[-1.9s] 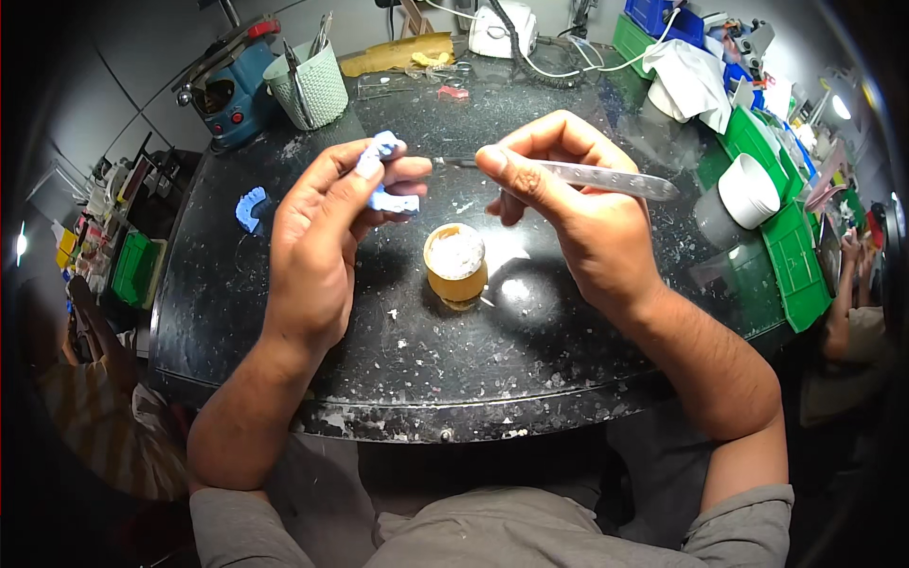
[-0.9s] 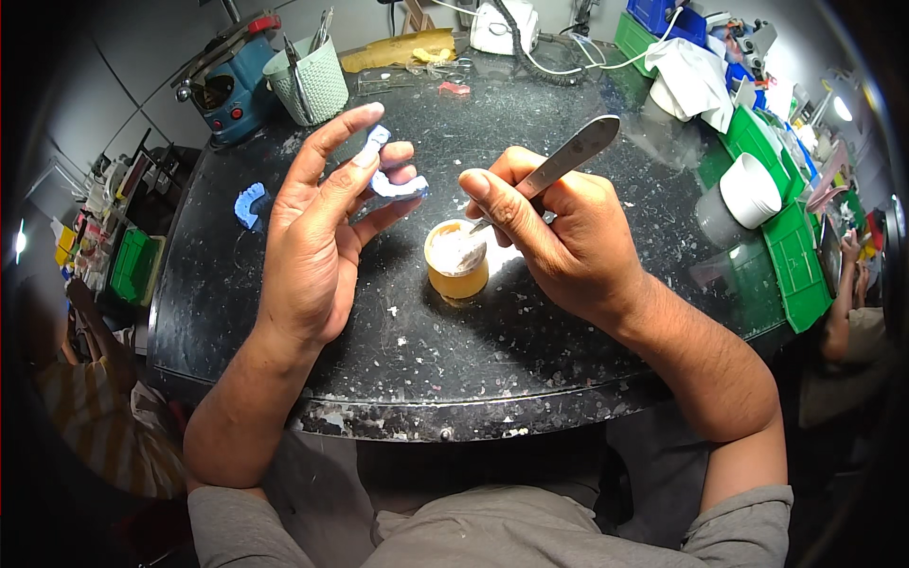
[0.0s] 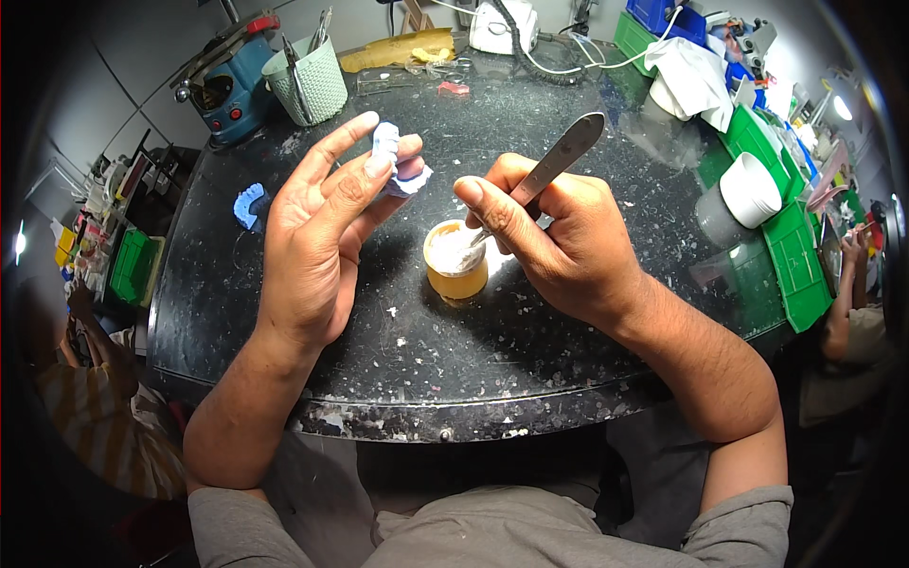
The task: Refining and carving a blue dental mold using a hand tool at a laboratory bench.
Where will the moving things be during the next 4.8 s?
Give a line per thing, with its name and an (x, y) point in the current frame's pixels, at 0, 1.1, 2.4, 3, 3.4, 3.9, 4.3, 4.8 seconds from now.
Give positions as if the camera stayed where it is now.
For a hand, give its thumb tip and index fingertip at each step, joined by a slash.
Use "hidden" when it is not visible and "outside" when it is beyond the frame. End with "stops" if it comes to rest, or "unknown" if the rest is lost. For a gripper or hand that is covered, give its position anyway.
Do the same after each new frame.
blue dental mold: (389, 163) (412, 199) (422, 200) stops
metal scalpel: (534, 183) (566, 211) (572, 248) stops
left hand: (368, 156)/(375, 120) (380, 180)/(409, 142) (408, 217)/(434, 162) (405, 219)/(436, 163) (407, 218)/(440, 166) stops
right hand: (468, 198)/(483, 212) (494, 208)/(488, 157) (497, 225)/(504, 202) stops

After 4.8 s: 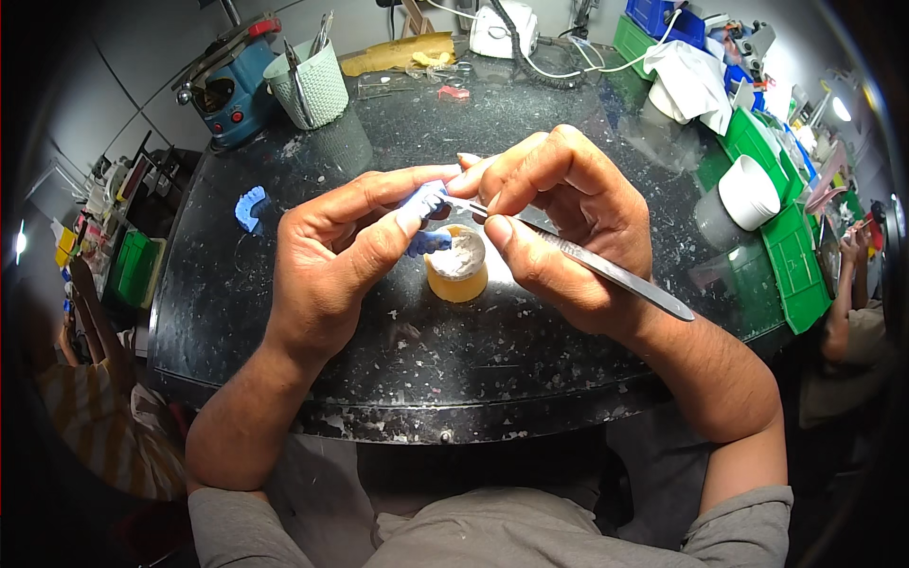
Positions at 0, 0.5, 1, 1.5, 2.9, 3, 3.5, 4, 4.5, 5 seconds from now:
metal scalpel: (571, 250) (571, 250) (572, 249) (573, 248) (577, 247) (578, 247) (575, 249) (572, 250) (576, 227) (620, 196)
right hand: (502, 232)/(507, 209) (502, 232)/(511, 210) (500, 233)/(511, 208) (505, 229)/(512, 205) (505, 228)/(513, 204) (507, 227)/(512, 201) (503, 227)/(511, 202) (502, 231)/(505, 207) (500, 206)/(509, 166) (567, 129)/(523, 114)

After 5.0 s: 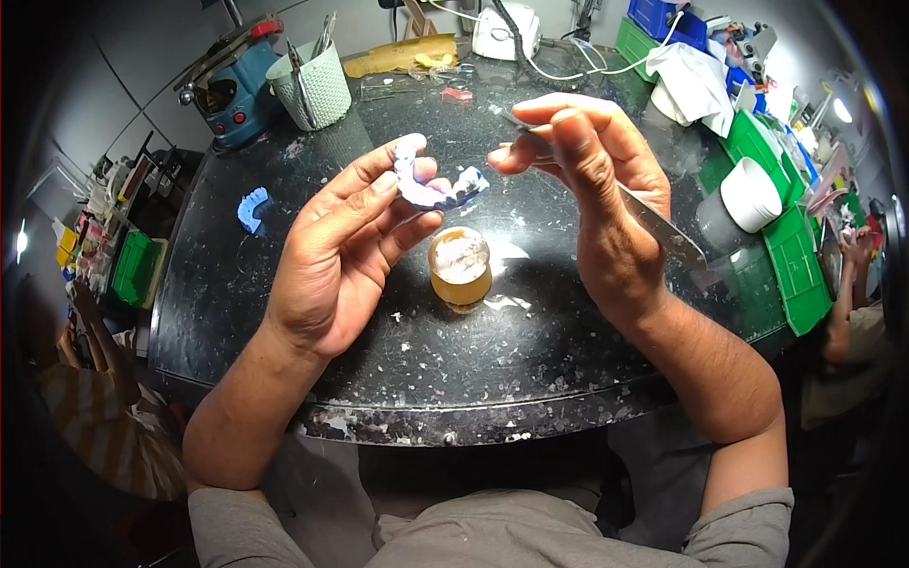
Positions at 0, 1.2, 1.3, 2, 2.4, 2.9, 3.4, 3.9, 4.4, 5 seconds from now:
blue dental mold: (423, 193) (416, 199) (422, 199) (373, 195) (384, 224) (389, 234) (392, 233) (386, 227) (374, 195) (372, 198)
metal scalpel: (622, 199) (577, 191) (589, 176) (560, 205) (536, 230) (541, 233) (546, 242) (558, 244) (591, 172) (650, 137)
left hand: (376, 175)/(410, 143) (380, 180)/(410, 141) (386, 179)/(410, 140) (341, 153)/(416, 185) (357, 154)/(407, 241) (365, 152)/(405, 241) (359, 152)/(412, 243) (353, 162)/(422, 233) (353, 150)/(418, 195) (354, 152)/(412, 200)
right hand: (570, 132)/(527, 117) (501, 171)/(488, 145) (507, 166)/(490, 147) (490, 204)/(468, 166) (464, 246)/(451, 222) (471, 252)/(473, 237) (467, 261)/(471, 243) (480, 250)/(484, 230) (530, 159)/(486, 133) (609, 121)/(524, 142)

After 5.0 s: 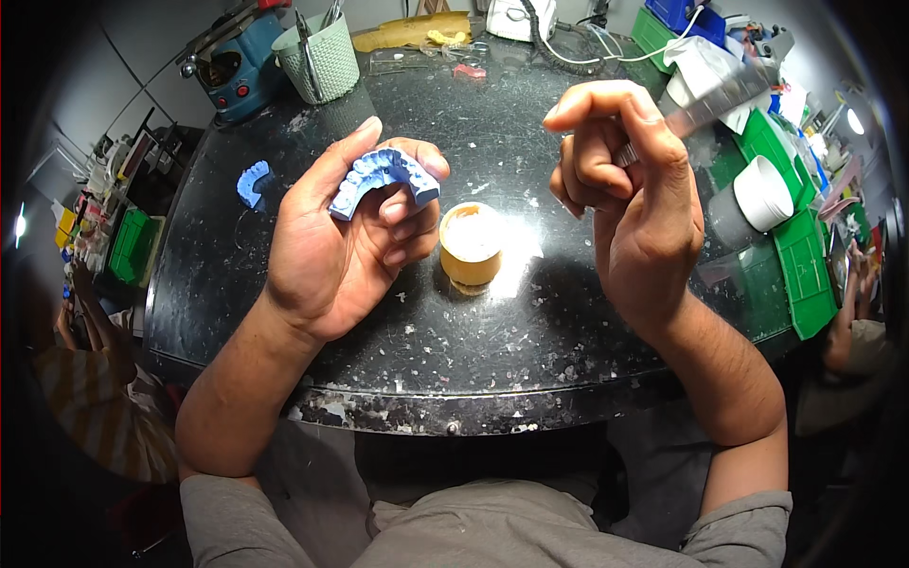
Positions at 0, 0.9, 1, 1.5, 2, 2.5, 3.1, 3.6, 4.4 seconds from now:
blue dental mold: (384, 168) (427, 132) (432, 133) (441, 137) (440, 141) (442, 147) (439, 148) (443, 149) (435, 147)
metal scalpel: (685, 121) (574, 243) (574, 251) (580, 250) (578, 254) (586, 258) (584, 259) (584, 256) (595, 249)
left hand: (366, 119)/(426, 172) (390, 169)/(384, 78) (397, 175)/(382, 80) (416, 191)/(396, 85) (404, 184)/(394, 88) (391, 185)/(393, 91) (402, 196)/(387, 87) (410, 199)/(392, 85) (382, 169)/(385, 81)
right hand: (644, 101)/(552, 115) (517, 196)/(509, 178) (518, 199)/(509, 182) (504, 226)/(515, 182) (511, 205)/(507, 185) (514, 201)/(514, 188) (514, 203)/(515, 190) (509, 209)/(511, 190) (530, 198)/(529, 184)

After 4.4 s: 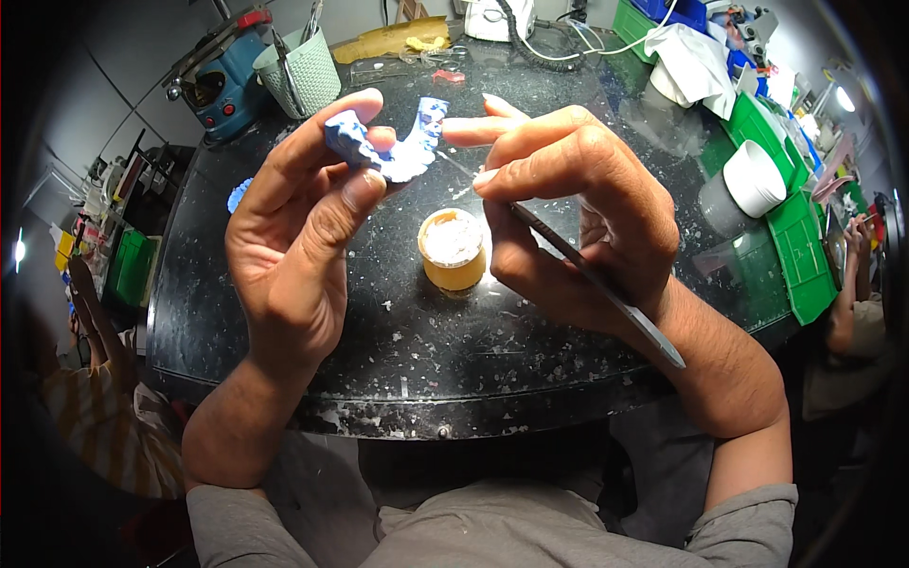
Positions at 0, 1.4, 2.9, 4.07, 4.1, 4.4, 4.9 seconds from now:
blue dental mold: (399, 159) (383, 175) (393, 177) (397, 175) (397, 176) (399, 178) (388, 182)
left hand: (348, 186)/(347, 99) (322, 179)/(348, 97) (360, 216)/(376, 115) (365, 217)/(376, 115) (366, 217)/(377, 116) (367, 215)/(374, 110) (338, 184)/(359, 103)
right hand: (499, 203)/(491, 190) (504, 218)/(483, 187) (499, 229)/(481, 200) (503, 225)/(480, 193) (504, 224)/(480, 193) stops

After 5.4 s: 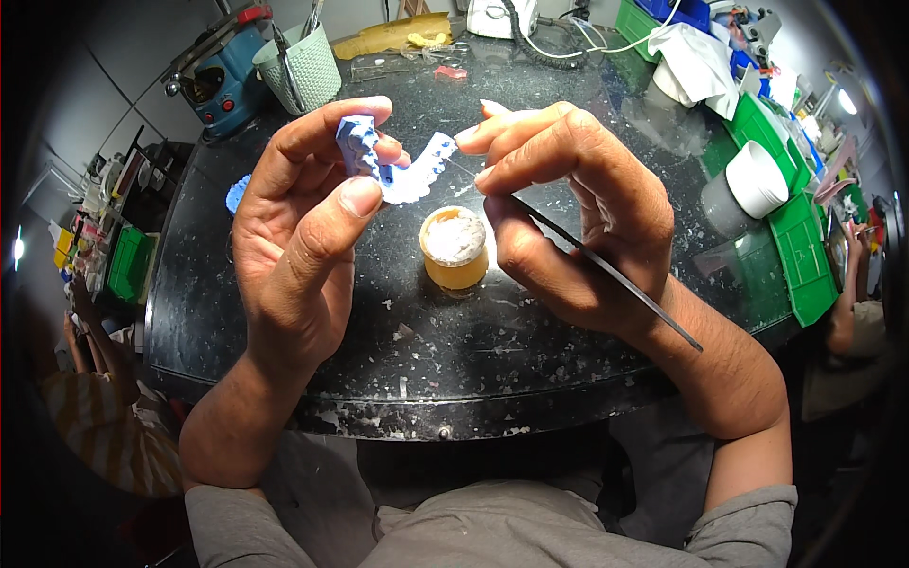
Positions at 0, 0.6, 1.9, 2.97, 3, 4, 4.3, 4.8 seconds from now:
metal scalpel: (577, 244) (576, 245) (566, 255) (558, 260) stops
left hand: (353, 195)/(362, 104) (346, 186)/(365, 104) (365, 209)/(373, 102) (364, 205)/(374, 110) (361, 202)/(371, 108) (328, 179)/(359, 100) (336, 192)/(356, 100) (340, 195)/(358, 103)
right hand: (516, 216)/(497, 185) (514, 217)/(495, 186) (503, 226)/(479, 196) (498, 225)/(482, 203) (498, 225)/(482, 204) (483, 213)/(480, 199) (486, 216)/(479, 198) (493, 221)/(487, 204)

